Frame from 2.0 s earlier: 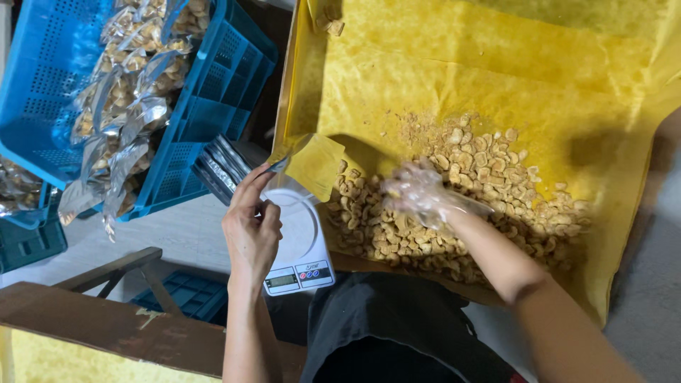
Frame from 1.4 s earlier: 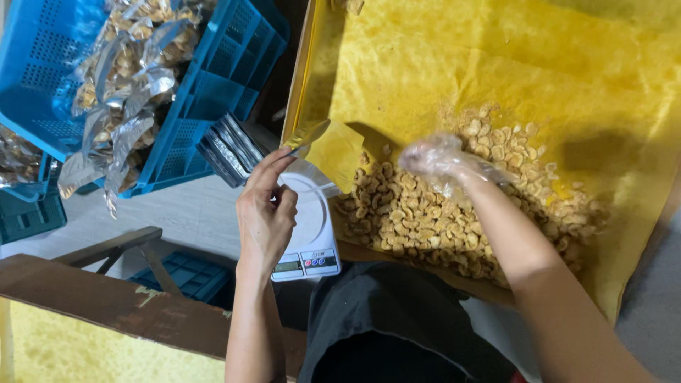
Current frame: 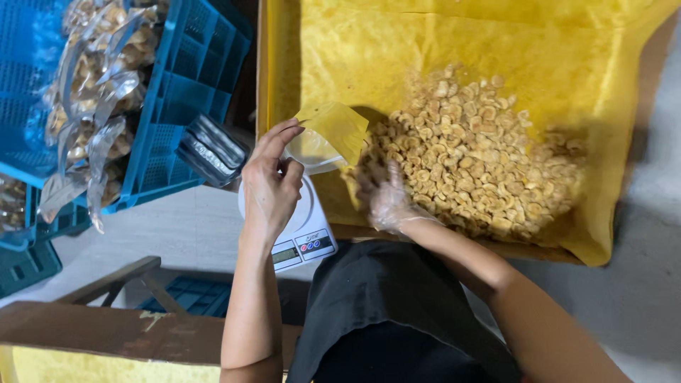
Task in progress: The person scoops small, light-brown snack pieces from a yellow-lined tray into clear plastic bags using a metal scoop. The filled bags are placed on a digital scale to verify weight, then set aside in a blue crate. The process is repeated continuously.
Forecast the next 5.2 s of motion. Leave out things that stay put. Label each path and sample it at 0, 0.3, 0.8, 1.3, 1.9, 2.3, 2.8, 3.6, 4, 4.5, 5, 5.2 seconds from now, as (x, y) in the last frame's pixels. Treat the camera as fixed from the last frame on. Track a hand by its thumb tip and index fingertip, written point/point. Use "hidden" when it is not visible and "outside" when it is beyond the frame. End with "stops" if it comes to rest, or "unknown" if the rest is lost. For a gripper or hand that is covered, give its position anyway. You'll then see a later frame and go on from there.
clear foil-backed pouch: (328, 137) (361, 144) (397, 164) (483, 146) (476, 154) (383, 174) (359, 172) (435, 147) (428, 164) (360, 195) (360, 180) (378, 170)
pile of light-brown snack pieces: (468, 160) (474, 161) (472, 164) (476, 181) (476, 181) (446, 161) (433, 150) (476, 188) (476, 188) (449, 153) (451, 154) (457, 166)
left hand: (291, 166)/(299, 130) (326, 167)/(338, 130) (377, 178)/(395, 138) (480, 171)/(475, 124) (466, 170)/(471, 133) (370, 186)/(372, 143) (348, 190)/(347, 150) (437, 171)/(433, 123) (425, 175)/(428, 141) (347, 217)/(348, 176) (352, 203)/(351, 160) (375, 192)/(369, 146)
right hand: (371, 204)/(367, 190) (411, 188)/(410, 164) (444, 175)/(439, 150) (592, 140)/(579, 112) (618, 177)/(600, 117) (452, 147)/(449, 131) (436, 151)/(429, 132) (494, 170)/(481, 124) (531, 133)/(503, 105) (391, 151)/(367, 130) (405, 168)/(404, 159) (440, 165)/(431, 138)

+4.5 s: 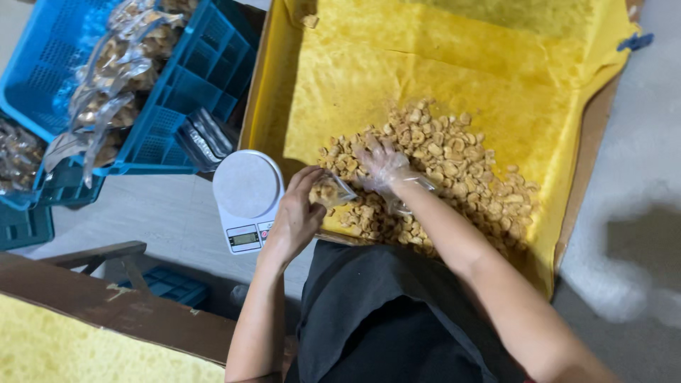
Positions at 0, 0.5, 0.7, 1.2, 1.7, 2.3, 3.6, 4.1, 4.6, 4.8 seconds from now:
clear foil-backed pouch: (332, 191) (334, 178) (351, 171) (418, 167) (424, 168) (362, 168) (420, 165) (392, 168) (353, 167) (352, 171)
left hand: (317, 210)/(324, 173) (323, 197)/(328, 158) (346, 190)/(346, 149) (416, 183)/(416, 146) (406, 181)/(418, 151) (351, 177)/(357, 149) (399, 178)/(411, 140) (372, 185)/(386, 145) (336, 183)/(344, 149) (338, 189)/(345, 151)
right hand: (375, 170)/(354, 147) (384, 185)/(385, 178) (412, 181)/(407, 156) (442, 165)/(465, 125) (488, 150)/(473, 130) (424, 191)/(414, 166) (475, 152)/(482, 124) (471, 162)/(480, 145) (418, 158)/(418, 147) (420, 171)/(415, 165)

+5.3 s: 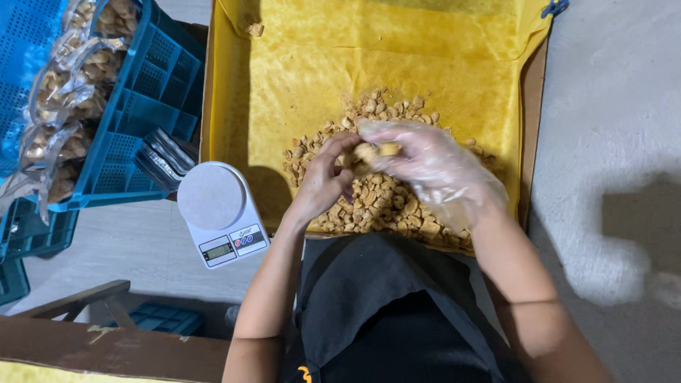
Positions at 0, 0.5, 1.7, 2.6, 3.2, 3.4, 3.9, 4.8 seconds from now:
clear foil-backed pouch: (356, 161) (332, 169) (142, 232) (142, 232) (142, 232) (142, 232) (142, 232) (154, 217)
pile of light-brown snack pieces: (383, 176) (383, 176) (383, 176) (396, 159) (401, 163) stops
left hand: (347, 174)/(359, 137) (315, 182)/(322, 149) (64, 248)/(27, 245) (255, 277)/(239, 255) (218, 288)/(197, 262) (188, 294)/(159, 273) (155, 310)/(114, 292) (176, 228)/(158, 222)
right hand: (374, 166)/(366, 138) (406, 146)/(402, 126) (368, 164)/(368, 150) (283, 149)/(288, 142) (266, 142)/(262, 142) (199, 174)/(188, 170) (122, 242)/(90, 240) (290, 162)/(281, 153)

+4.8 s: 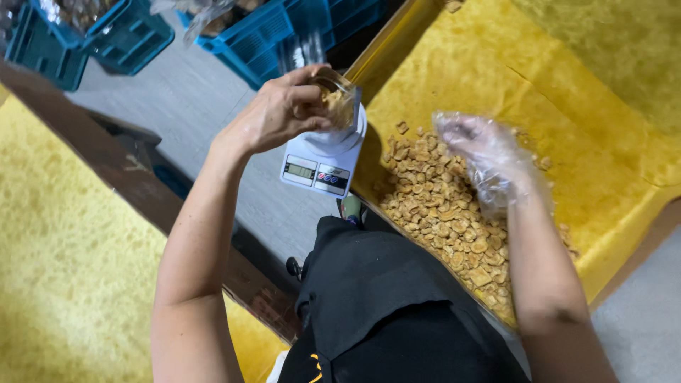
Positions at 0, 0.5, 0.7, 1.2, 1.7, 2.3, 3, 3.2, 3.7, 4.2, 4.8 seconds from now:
clear foil-backed pouch: (333, 104) (547, 67) (613, 72) (644, 85) (631, 121) (633, 143) (530, 244) (539, 246) (550, 253) (494, 227) outside
left hand: (328, 126)/(318, 110) outside outside/(589, 1) (665, 24)/(639, 21) (656, 47)/(673, 50) (639, 98)/(627, 80) (551, 177)/(541, 172) (572, 180)/(572, 163) (536, 189)/(526, 177) (479, 160)/(459, 132) outside
right hand: (442, 143)/(435, 129) (535, 155)/(517, 137) (583, 170)/(564, 151) (591, 166)/(576, 135) (604, 182)/(591, 136) (624, 237)/(604, 165) (552, 190)/(554, 174) (619, 195)/(600, 182) (639, 238)/(635, 213) (534, 181)/(529, 169) (524, 136)/(504, 122)

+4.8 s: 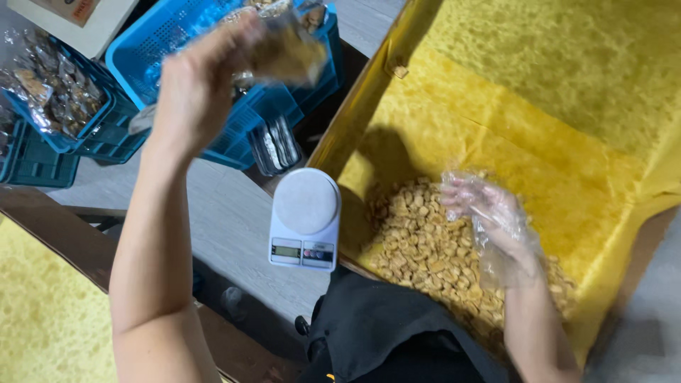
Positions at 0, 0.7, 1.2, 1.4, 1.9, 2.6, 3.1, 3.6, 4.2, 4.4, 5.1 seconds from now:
clear foil-backed pouch: (279, 51) (268, 44) (249, 30) (249, 30) (249, 30) hidden hidden hidden hidden hidden hidden
clear foil-backed pouch: hidden hidden hidden (266, 156) (246, 149) (517, 180) (525, 178) (501, 196) (477, 224) (482, 227) (489, 235)
left hand: (243, 55)/(259, 46) (268, 55)/(267, 36) (257, 141)/(252, 150) (265, 152)/(262, 154) (247, 147)/(251, 151) (505, 219)/(501, 221) (511, 220)/(533, 213) (456, 221)/(477, 185) (415, 187)/(407, 179) (419, 189)/(415, 184) (430, 184)/(430, 185)
right hand: (470, 195)/(452, 183) (459, 198)/(451, 188) (453, 181)/(438, 171) (449, 197)/(446, 189) (471, 211)/(463, 192) (523, 231)/(511, 224) (549, 225)/(537, 225) (508, 221)/(500, 224) (593, 275)/(547, 248) (594, 276)/(550, 248) (561, 292)/(528, 269)

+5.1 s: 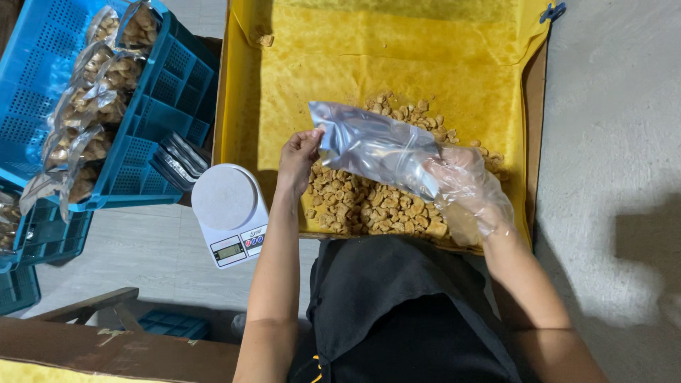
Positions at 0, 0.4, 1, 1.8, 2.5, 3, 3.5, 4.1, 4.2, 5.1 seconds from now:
clear foil-backed pouch: (378, 148) (388, 145) (314, 136) (298, 167) (350, 170) (392, 158) (354, 148) (320, 164) (320, 163) (405, 156)
pile of light-brown snack pieces: (392, 186) (392, 186) (392, 186) (407, 174) (394, 166) (394, 166) (394, 166) (407, 170) (407, 168) (393, 172)
left hand: (318, 132)/(322, 133) (326, 132)/(330, 136) (296, 155)/(315, 127) (276, 186)/(285, 152) (341, 186)/(341, 153) (394, 174)/(382, 136) (345, 167)/(340, 132) (311, 181)/(302, 148) (312, 181)/(304, 148) (403, 177)/(396, 140)
right hand: (433, 162)/(410, 158) (435, 156)/(427, 141) (349, 161)/(343, 132) (373, 217)/(363, 181) (398, 156)/(400, 139) (416, 131)/(425, 111) (431, 168)/(427, 127) (398, 219)/(387, 192) (397, 219)/(386, 195) (431, 136)/(441, 119)

